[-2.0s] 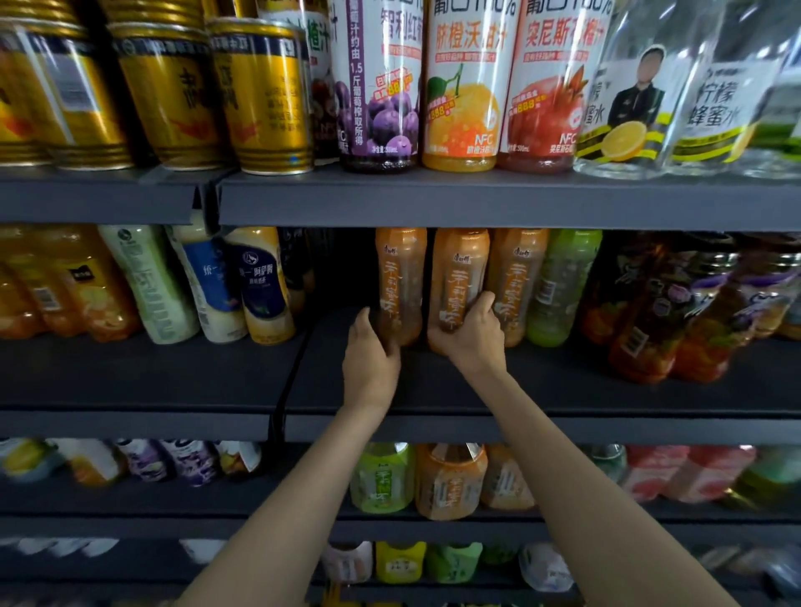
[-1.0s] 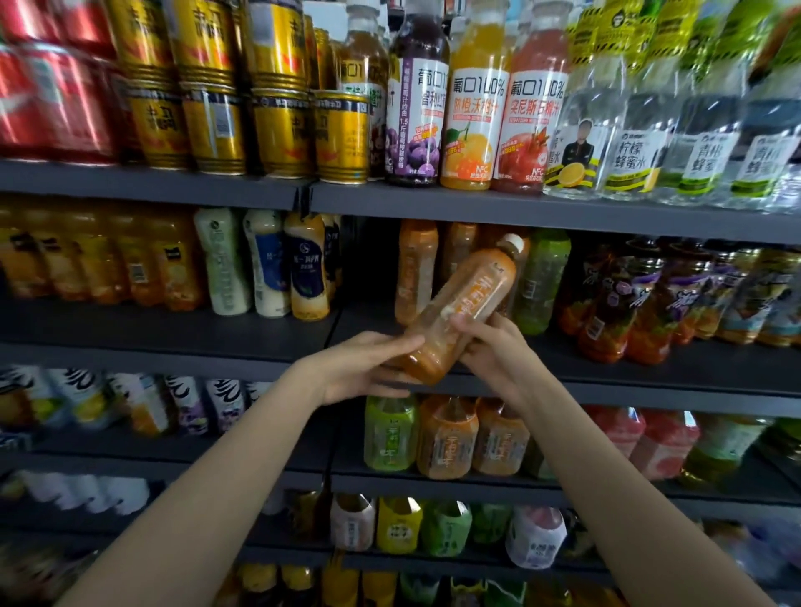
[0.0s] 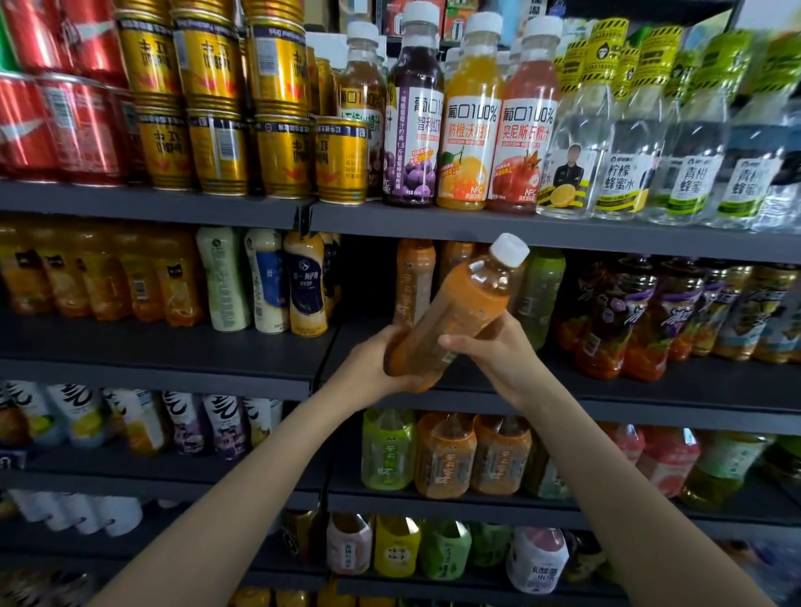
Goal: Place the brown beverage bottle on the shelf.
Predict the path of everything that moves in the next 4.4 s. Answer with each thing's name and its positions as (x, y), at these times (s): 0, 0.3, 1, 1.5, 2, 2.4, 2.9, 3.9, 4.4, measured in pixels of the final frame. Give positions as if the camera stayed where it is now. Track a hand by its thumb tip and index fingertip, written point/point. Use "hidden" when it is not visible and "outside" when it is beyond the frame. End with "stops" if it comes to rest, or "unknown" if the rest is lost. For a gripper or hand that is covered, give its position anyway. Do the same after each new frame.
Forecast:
orange-brown tea bottle with white cap: (453, 318) (408, 320) (373, 296) (371, 292) stops
orange-brown tea bottle with white cap: (454, 258) (454, 258) (453, 278) (451, 271) (463, 295) (466, 304) (443, 317) (441, 329) (435, 336)
left hand: (430, 381)/(416, 329) (428, 365)/(411, 329) (386, 322)/(361, 306) (385, 321)/(359, 307) (384, 320)/(359, 304) (398, 325)/(381, 299) (418, 348)/(390, 311) (411, 385)/(388, 321) (413, 397)/(402, 343)
right hand: (439, 342)/(448, 306) (395, 344)/(409, 298) (441, 293)/(473, 282) (452, 295)/(473, 282) (452, 316)/(484, 306) (441, 312)/(485, 299) (454, 308)/(462, 312) (448, 319)/(447, 316) (417, 357)/(434, 312)

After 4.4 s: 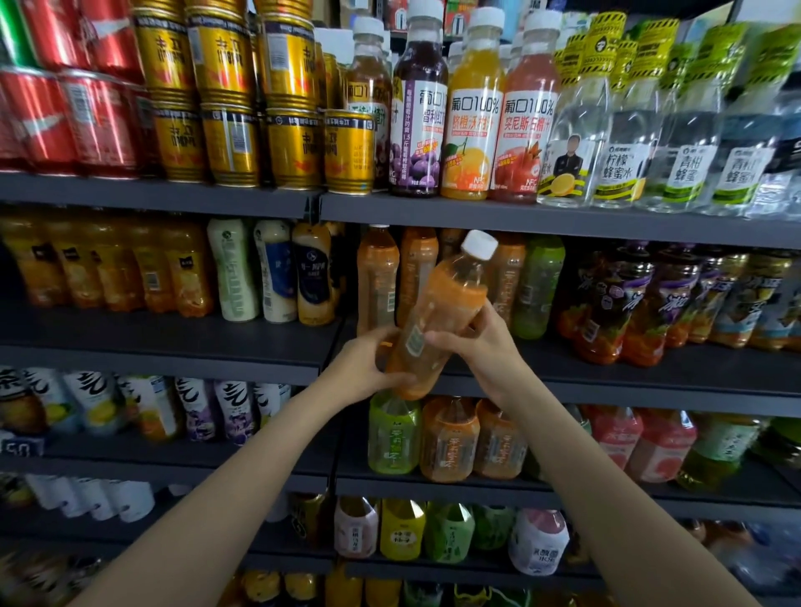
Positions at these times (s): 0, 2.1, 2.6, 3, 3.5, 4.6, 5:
orange-brown tea bottle with white cap: (441, 319) (405, 278) stops
orange-brown tea bottle with white cap: hidden (451, 261) (461, 288) (467, 291) (463, 301) (479, 285) (464, 317)
left hand: (420, 378)/(408, 329) (379, 303)/(344, 275) (379, 299)/(342, 274) (373, 315)/(362, 292) (426, 333)/(429, 334) (463, 351)/(444, 299) (454, 365)/(461, 330)
right hand: (424, 339)/(439, 297) (444, 277)/(456, 275) (453, 315)/(476, 308) (442, 299)/(482, 291) (456, 298)/(456, 293) (454, 304)/(474, 271) (448, 281)/(478, 268)

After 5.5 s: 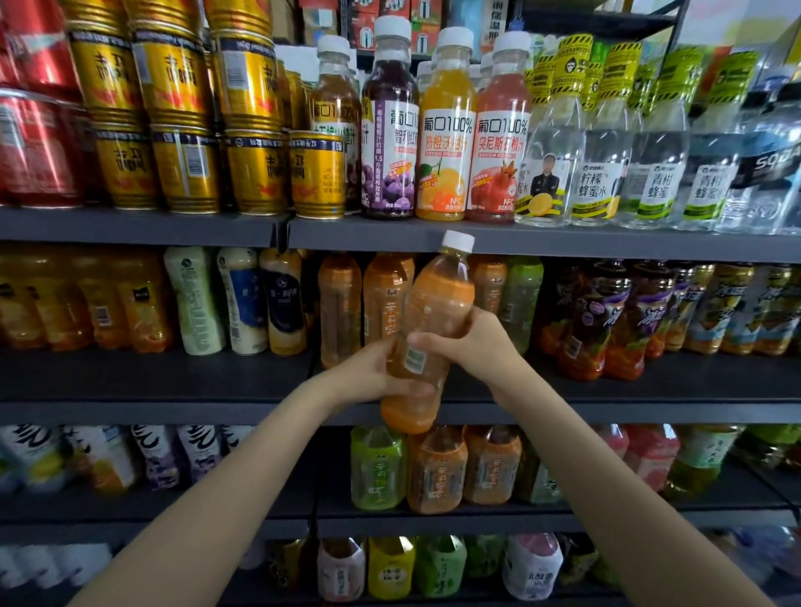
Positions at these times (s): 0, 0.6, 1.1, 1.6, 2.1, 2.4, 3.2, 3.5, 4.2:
orange-brown tea bottle with white cap: (340, 309) (340, 306) (339, 310) (340, 308) (341, 307) (340, 307) (341, 303) (351, 305) (439, 296)
orange-brown tea bottle with white cap: (386, 300) (386, 300) (386, 300) (386, 300) (387, 307) (408, 314) (428, 292) (427, 299) hidden
orange-brown tea bottle with white cap: (429, 335) (441, 315) (435, 307) (427, 291) (426, 291) hidden hidden hidden hidden
left hand: (435, 389)/(434, 341) (351, 318)/(322, 293) (354, 331)/(328, 316) (354, 333)/(326, 319) (354, 332)/(322, 319) (354, 331)/(319, 318) (354, 331)/(321, 318) (364, 335)/(331, 321) (413, 341)/(408, 306)
right hand: (405, 336)/(424, 315) (428, 312)/(459, 299) (428, 341)/(445, 336) (429, 317)/(442, 309) (374, 359)/(393, 328) (393, 359)/(420, 334) (417, 320)/(444, 301) (415, 347)/(437, 327) (423, 340)/(448, 321)

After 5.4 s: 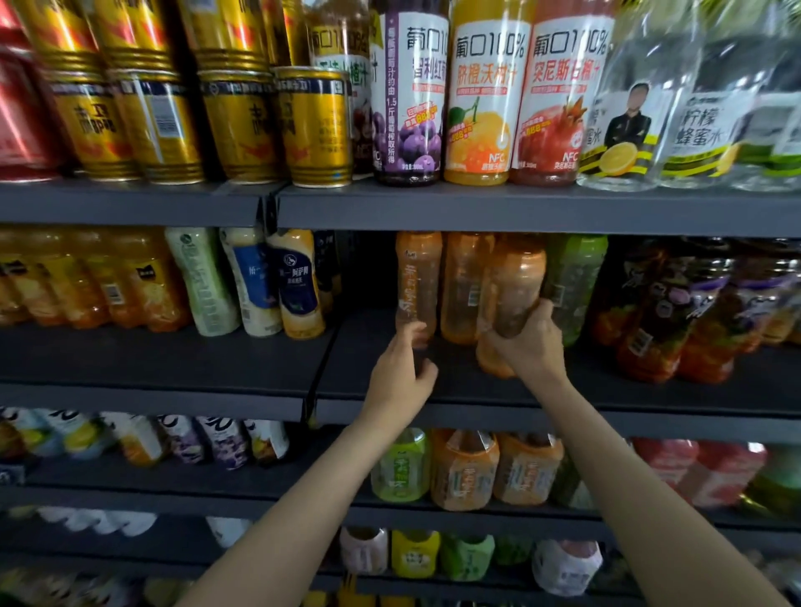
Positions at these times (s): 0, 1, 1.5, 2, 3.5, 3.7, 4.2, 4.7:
orange-brown tea bottle with white cap: (511, 307) (496, 342) (510, 374) (512, 351) (424, 301) stops
orange-brown tea bottle with white cap: hidden (521, 262) (521, 262) (521, 262) (515, 263) (512, 265) (540, 304) (526, 323)
left hand: (432, 354)/(425, 318) (437, 383)/(415, 334) (474, 453)/(459, 380) (437, 409)/(413, 340) (435, 314)/(408, 288) (435, 316)/(408, 288) (431, 323)/(406, 297) (444, 386)/(434, 354)
right hand: (483, 322)/(528, 306) (517, 314)/(510, 316) (476, 403)/(499, 341) (498, 338)/(508, 320) (504, 288)/(532, 274) (507, 296)/(525, 281) (525, 328)/(564, 318) (488, 346)/(535, 312)

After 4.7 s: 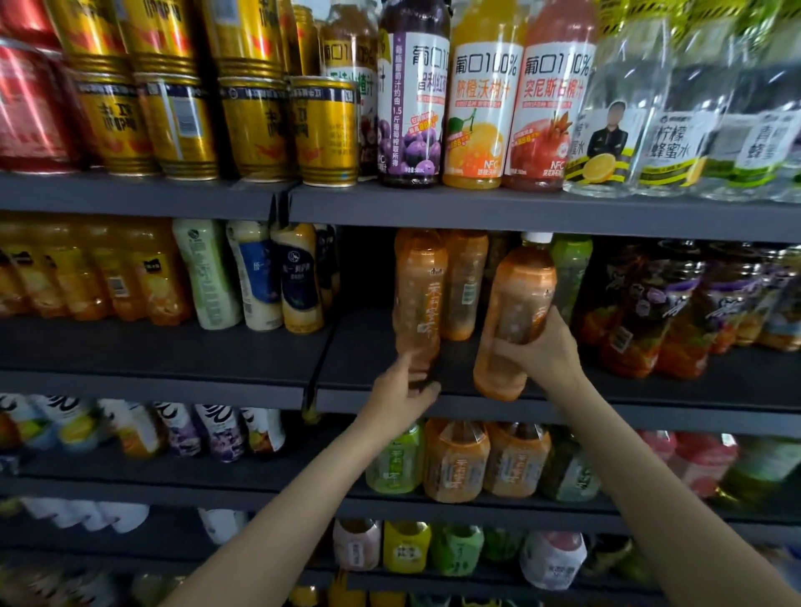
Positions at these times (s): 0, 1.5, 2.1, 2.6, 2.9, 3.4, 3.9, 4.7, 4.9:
orange-brown tea bottle with white cap: (516, 318) (494, 376) (477, 328) (481, 304) (469, 294) stops
orange-brown tea bottle with white cap: hidden hidden hidden (502, 264) (502, 264) (494, 254) (518, 290) (480, 349) (468, 353)
left hand: (440, 375)/(430, 346) (463, 419)/(452, 366) (418, 340)/(403, 312) (438, 296)/(396, 269) (436, 307)/(398, 284) (442, 311)/(401, 282) (435, 309)/(397, 288) (513, 332)/(456, 281) (487, 317)/(440, 284)
right hand: (481, 338)/(524, 308) (463, 384)/(494, 326) (449, 336)/(489, 300) (467, 306)/(486, 288) (492, 300)/(515, 285) (484, 276)/(498, 277) (492, 325)/(526, 319) (456, 389)/(483, 333) (444, 375)/(478, 337)

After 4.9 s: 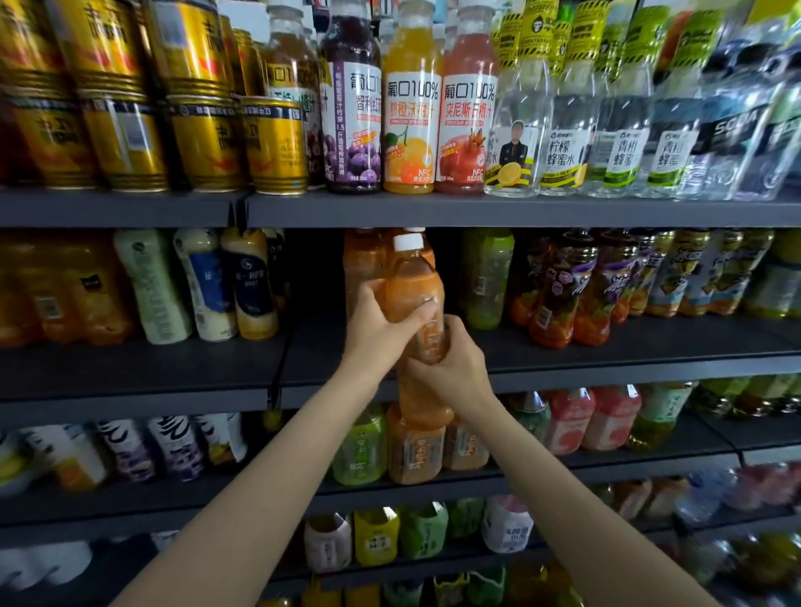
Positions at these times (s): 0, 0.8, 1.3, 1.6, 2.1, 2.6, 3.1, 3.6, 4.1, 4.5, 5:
orange-brown tea bottle with white cap: (363, 269) (363, 269) (363, 269) (363, 269) (363, 269) (363, 269) (363, 269) (363, 269) (372, 287) stops
orange-brown tea bottle with white cap: (418, 330) (446, 338) (448, 341) (445, 338) (448, 344) (458, 337) (462, 329) (459, 320) (486, 297) (461, 295) (479, 301)
left hand: (431, 300)/(390, 277) (426, 392)/(398, 347) (415, 385)/(391, 322) (421, 372)/(390, 306) (420, 424)/(405, 352) (415, 388)/(389, 331) (415, 373)/(386, 324) (409, 369)/(390, 320) (375, 302)/(339, 278) (384, 299)/(350, 281) (382, 301)/(346, 282)
right hand: (399, 356)/(426, 321) (433, 336)/(441, 326) (471, 313)/(464, 324) (478, 311)/(467, 318) (445, 362)/(436, 317) (466, 335)/(469, 314) (464, 327)/(466, 305) (458, 334)/(469, 303) (470, 309)/(499, 264) (448, 291)/(471, 262) (484, 301)/(478, 287)

